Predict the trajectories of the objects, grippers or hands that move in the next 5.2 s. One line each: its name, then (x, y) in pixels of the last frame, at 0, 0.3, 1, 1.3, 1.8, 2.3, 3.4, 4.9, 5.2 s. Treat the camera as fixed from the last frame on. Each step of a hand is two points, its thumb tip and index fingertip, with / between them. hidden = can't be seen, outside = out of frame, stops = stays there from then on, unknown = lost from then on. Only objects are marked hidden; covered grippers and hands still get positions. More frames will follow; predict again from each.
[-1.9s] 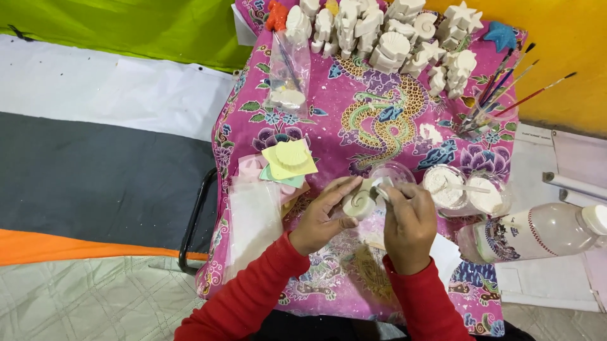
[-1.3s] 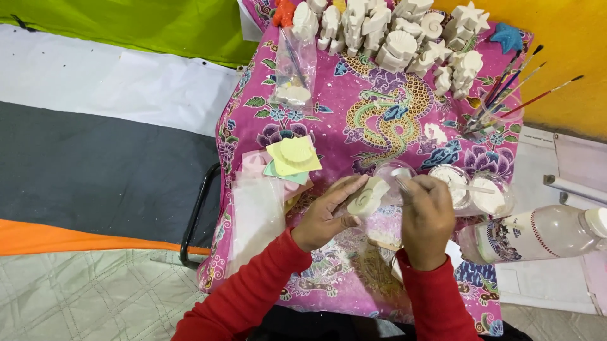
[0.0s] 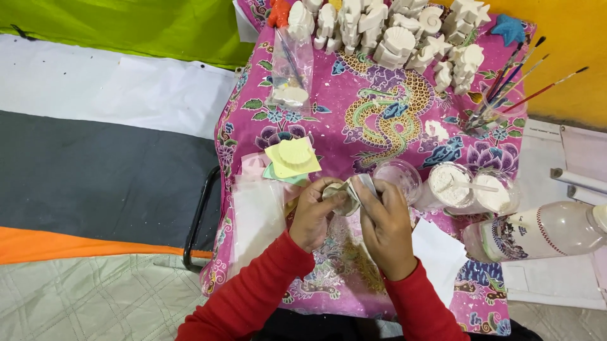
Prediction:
white plaster spiral shell: (340, 197) (336, 185) (339, 190) (349, 202) (352, 196) (347, 192) (340, 189) (345, 194) (348, 194)
folded gray sandpaper: (363, 189) (353, 207) (361, 211) (374, 199) (378, 207) (367, 213) (351, 214) (359, 213) (354, 196)
left hand: (346, 191)/(342, 183) (332, 185)/(333, 175) (339, 191)/(336, 171) (352, 205)/(348, 185) (349, 196)/(350, 182) (343, 192)/(346, 181) (343, 194)/(343, 172) (329, 182)/(358, 187) (344, 191)/(362, 190)
right hand: (366, 198)/(351, 177) (349, 223)/(351, 197) (356, 228)/(355, 202) (373, 213)/(369, 186) (368, 218)/(375, 195) (356, 228)/(365, 203) (348, 235)/(347, 210) (350, 223)/(358, 200) (347, 212)/(349, 185)

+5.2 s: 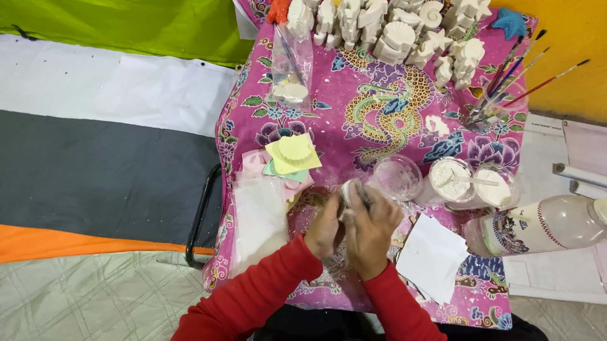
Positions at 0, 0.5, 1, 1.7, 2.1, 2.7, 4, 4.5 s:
white plaster spiral shell: (347, 192) (352, 195) (349, 201) (351, 203) (340, 197) (345, 199) (307, 207) (291, 187)
folded gray sandpaper: (353, 194) (343, 203) (334, 214) (345, 226) (439, 244) (433, 246) (426, 246) (426, 246)
left hand: (343, 189)/(361, 188) (332, 186)/(348, 189) (332, 191)/(358, 195) (334, 189)/(362, 196) (325, 179)/(356, 186) (331, 181)/(363, 188) (244, 194)/(233, 183) (234, 183)/(237, 176)
right hand: (346, 210)/(348, 183) (336, 217)/(339, 196) (332, 229)/(332, 208) (347, 241)/(344, 222) (431, 248)/(430, 232) (419, 250)/(432, 240) (308, 216)/(309, 193) (285, 195)/(293, 175)

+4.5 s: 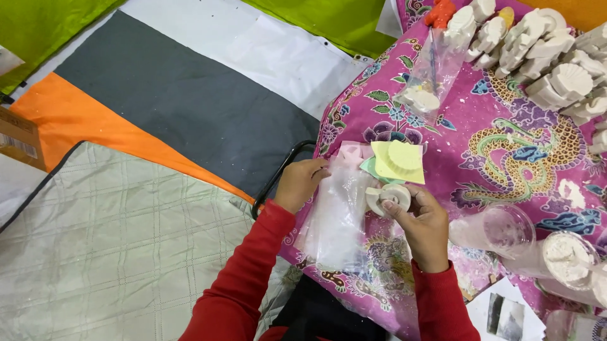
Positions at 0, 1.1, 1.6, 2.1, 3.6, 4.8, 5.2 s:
white plaster spiral shell: (389, 199) (455, 311) outside outside (579, 337) (562, 309) (538, 303)
clear plastic bag: (339, 216) (407, 267) outside outside (536, 324) (514, 333) (506, 336)
left hand: (328, 170)/(331, 164) (394, 229)/(402, 227) (493, 335)/(489, 331) (482, 322)/(487, 318) (501, 303)/(496, 307) (517, 305)/(511, 309) (511, 301)/(511, 306)
right hand: (380, 205)/(394, 187) (474, 329)/(452, 308) outside outside outside (578, 323)/(592, 310) (541, 322)/(562, 309)

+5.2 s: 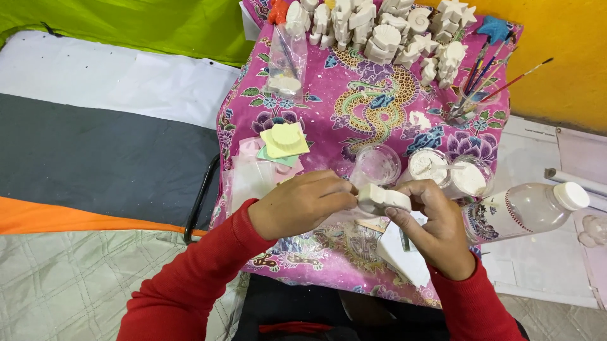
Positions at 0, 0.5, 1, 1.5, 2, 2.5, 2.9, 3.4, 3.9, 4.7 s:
white plaster spiral shell: (383, 199) (372, 213) (372, 216) (375, 218) (368, 219) (362, 229) (360, 220) (380, 225) (370, 225) (359, 224)
clear plastic bag: (341, 220) (336, 224) (331, 231) (332, 240) (332, 249) (331, 248) (339, 250) (357, 248) (355, 206) (395, 200)
left hand: (350, 199)/(352, 203) (346, 204)/(350, 204) (355, 199)/(357, 193) (356, 211)/(356, 187) (355, 202)/(353, 193) (359, 202)/(355, 200) (350, 187)/(347, 189) (363, 215)/(357, 208) (350, 190)/(346, 190) (332, 222)/(337, 206)
right hand: (388, 211)/(397, 196) (379, 220)/(371, 201) (375, 221)/(378, 179) (377, 228)/(377, 192) (374, 222)/(380, 198) (366, 232)/(371, 209) (368, 229)/(368, 196) (400, 236)/(408, 230) (383, 219)/(391, 210) (379, 224)/(379, 211)

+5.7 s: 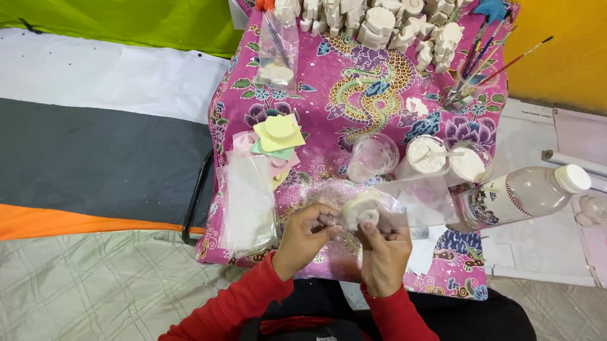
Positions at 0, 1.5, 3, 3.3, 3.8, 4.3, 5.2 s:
white plaster spiral shell: (359, 213) (348, 221) (331, 208) (320, 157) (318, 158) (318, 160) (322, 161)
clear plastic bag: (398, 204) (364, 193) (375, 191) (362, 136) (358, 143) (359, 147) (363, 148)
left hand: (340, 234)/(340, 216) (341, 208)/(340, 212) (324, 196)/(329, 187) (312, 151)/(319, 143) (310, 151)/(318, 144) (310, 154)/(317, 148) (315, 155)/(322, 147)
right hand: (368, 224)/(377, 208) (363, 206)/(359, 213) (409, 151)/(400, 143) (534, 41)/(523, 32) (539, 38)/(543, 48) (543, 44)/(547, 44) (538, 37)/(539, 34)

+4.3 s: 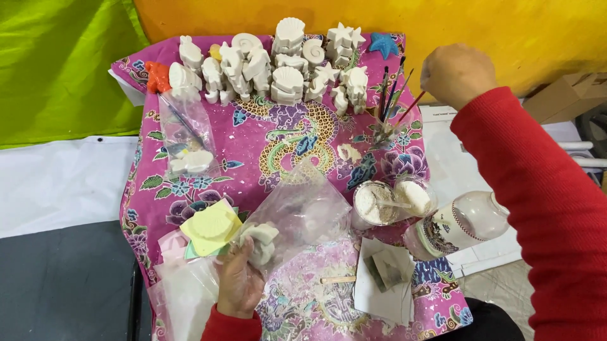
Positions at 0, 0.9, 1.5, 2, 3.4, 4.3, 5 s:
right hand: (431, 80)/(434, 79) (425, 75)/(425, 71) (402, 126)/(398, 120) (411, 140)/(393, 134) (386, 129)/(384, 129) (394, 128)/(392, 128) (401, 132)/(396, 129)

